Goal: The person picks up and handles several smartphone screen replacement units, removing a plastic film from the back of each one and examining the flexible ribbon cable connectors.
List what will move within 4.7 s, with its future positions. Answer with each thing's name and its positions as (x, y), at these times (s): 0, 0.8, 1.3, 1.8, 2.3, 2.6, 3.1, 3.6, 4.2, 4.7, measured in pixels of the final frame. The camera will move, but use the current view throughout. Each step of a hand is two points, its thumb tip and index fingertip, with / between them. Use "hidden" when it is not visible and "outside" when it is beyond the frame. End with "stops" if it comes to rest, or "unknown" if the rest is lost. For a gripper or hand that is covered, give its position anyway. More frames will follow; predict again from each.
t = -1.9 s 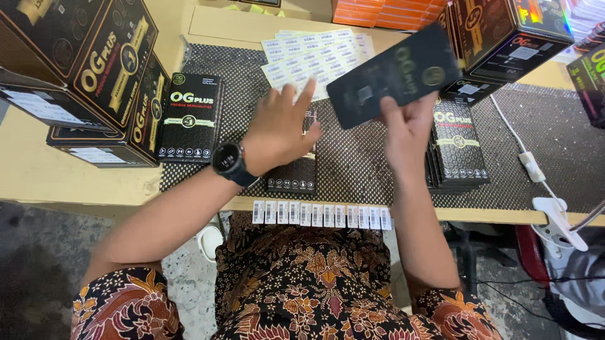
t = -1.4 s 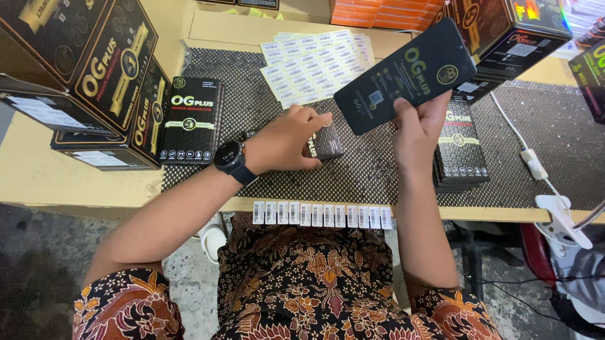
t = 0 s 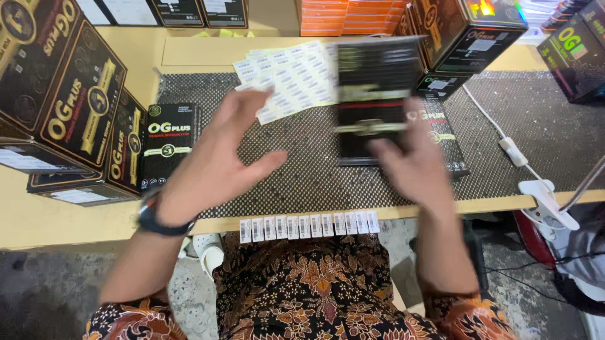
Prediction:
flat black OG Plus box: (378, 100) (431, 137) stops
flat black OG Plus box: (169, 144) (206, 155) (307, 246) (314, 247) (322, 239) (258, 171) (242, 154) stops
phone screen with silver back and ribbon cable: hidden hidden hidden hidden hidden (411, 182) (337, 198) (324, 184) (322, 175) (276, 146)
clear plastic film with OG Plus print: hidden hidden hidden hidden hidden (411, 182) (337, 198) (324, 184) (324, 173) (333, 245)
left hand: (281, 156)/(268, 91) (223, 185)/(186, 148) (301, 257)/(298, 227) (309, 260)/(306, 234) (313, 251)/(315, 225) (273, 214)/(255, 165) (303, 240)/(310, 221) (291, 230)/(302, 222) (310, 229)/(311, 216) (274, 211)/(272, 187)
right hand: (375, 142)/(381, 99) (458, 146)/(462, 128) (355, 244)/(343, 234) (375, 240)/(378, 238) (376, 251)/(370, 255) (451, 208)/(445, 203) (391, 180)/(381, 180) (370, 155)/(371, 141) (342, 152)/(343, 159) (394, 263)/(391, 258)

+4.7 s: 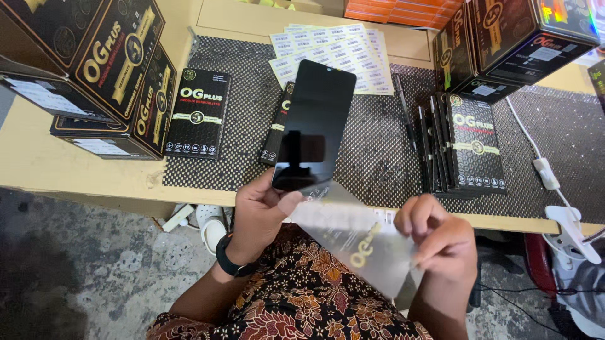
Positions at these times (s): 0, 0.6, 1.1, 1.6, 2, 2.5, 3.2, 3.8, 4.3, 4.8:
phone screen with silver back and ribbon cable: (315, 126) (362, 148) (363, 159) (361, 168) (362, 174) (360, 176) (360, 176) (357, 191) (355, 192) (349, 199)
clear plastic film with OG Plus print: (357, 238) (377, 197) (366, 235) (353, 242) (349, 246) (347, 245) (361, 211) (357, 193) (355, 192) (352, 176)
left hand: (301, 193)/(302, 168) (316, 199)/(322, 167) (312, 203)/(296, 144) (299, 203)/(285, 147) (299, 204)/(285, 151) (293, 204)/(282, 155) (297, 199)/(284, 149) (290, 207)/(291, 149) (294, 185)/(307, 171) (287, 163)/(296, 173)
right hand: (421, 266)/(419, 261) (449, 202)/(444, 198) (435, 231)/(432, 229) (420, 250)/(419, 245) (419, 254)/(417, 254) (419, 255)/(416, 252) (429, 224)/(426, 219) (417, 226)/(421, 223) (426, 206)/(425, 206) (426, 175)/(426, 174)

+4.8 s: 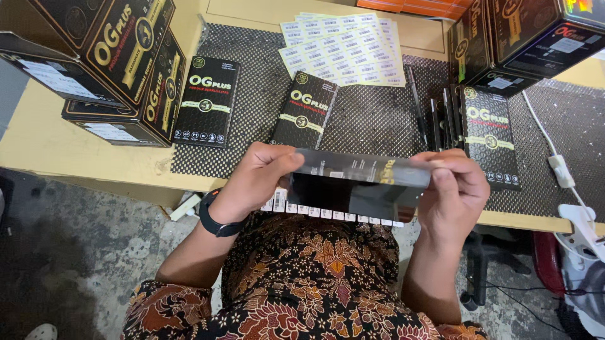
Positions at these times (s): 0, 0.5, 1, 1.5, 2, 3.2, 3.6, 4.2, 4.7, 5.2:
phone screen with silver back and ribbon cable: (355, 191) (353, 169) (358, 198) (357, 149) (379, 131) (336, 109) (334, 111) (358, 129) (359, 128) (369, 132)
clear plastic film with OG Plus print: (359, 168) (357, 152) (375, 183) (357, 149) (379, 131) (336, 109) (334, 111) (358, 129) (359, 128) (369, 132)
left hand: (293, 153)/(302, 163) (283, 146)/(296, 146) (311, 171)/(288, 194) (304, 158)/(314, 158) (336, 185)/(332, 160) (322, 165)/(314, 152) (321, 164)/(315, 156) (339, 181)/(331, 168) (340, 180)/(337, 160) (326, 167)/(350, 156)
right hand: (436, 168)/(436, 167) (439, 152)/(438, 148) (462, 169)/(464, 171) (466, 206)/(466, 207) (348, 241)/(342, 186) (343, 165)/(348, 155) (337, 176)/(347, 154) (361, 161)/(354, 162) (363, 166)/(351, 159) (373, 169)/(363, 166)

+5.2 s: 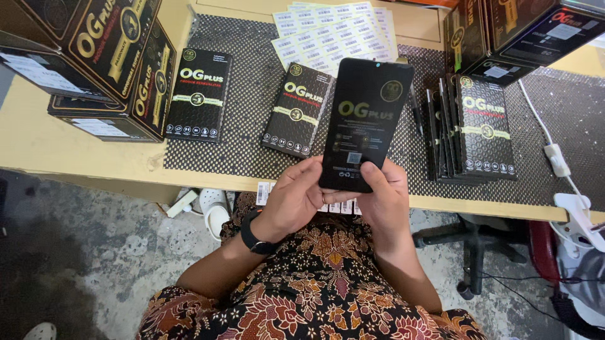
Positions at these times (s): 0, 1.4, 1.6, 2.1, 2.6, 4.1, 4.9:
phone screen with silver back and ribbon cable: (364, 126) (358, 140) (367, 129) (314, 96) (304, 81) (327, 98) (330, 98)
clear plastic film with OG Plus print: (364, 126) (358, 140) (367, 129) hidden hidden hidden hidden
left hand: (322, 162)/(346, 151) (308, 156)/(346, 138) (336, 186)/(333, 127) (302, 139)/(338, 131) (320, 170)/(334, 90) (315, 160)/(355, 103) (319, 161)/(356, 118)
right hand: (369, 163)/(359, 160) (362, 181)/(351, 174) (361, 166)/(346, 157) (325, 196)/(330, 165) (348, 215)/(349, 209) (352, 211)/(335, 185) (336, 201)/(322, 182)

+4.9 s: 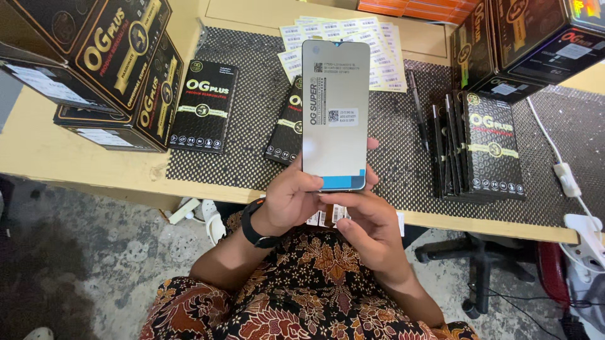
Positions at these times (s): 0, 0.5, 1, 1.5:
phone screen with silver back and ribbon cable: (335, 115) (327, 110) (297, 96) (321, 112)
left hand: (322, 179)/(360, 135) (317, 175)/(351, 125) (292, 160)/(325, 109) (315, 179)/(345, 124)
right hand: (338, 219)/(325, 198) (336, 221)/(320, 197) (338, 265)/(312, 238) (348, 271)/(341, 236)

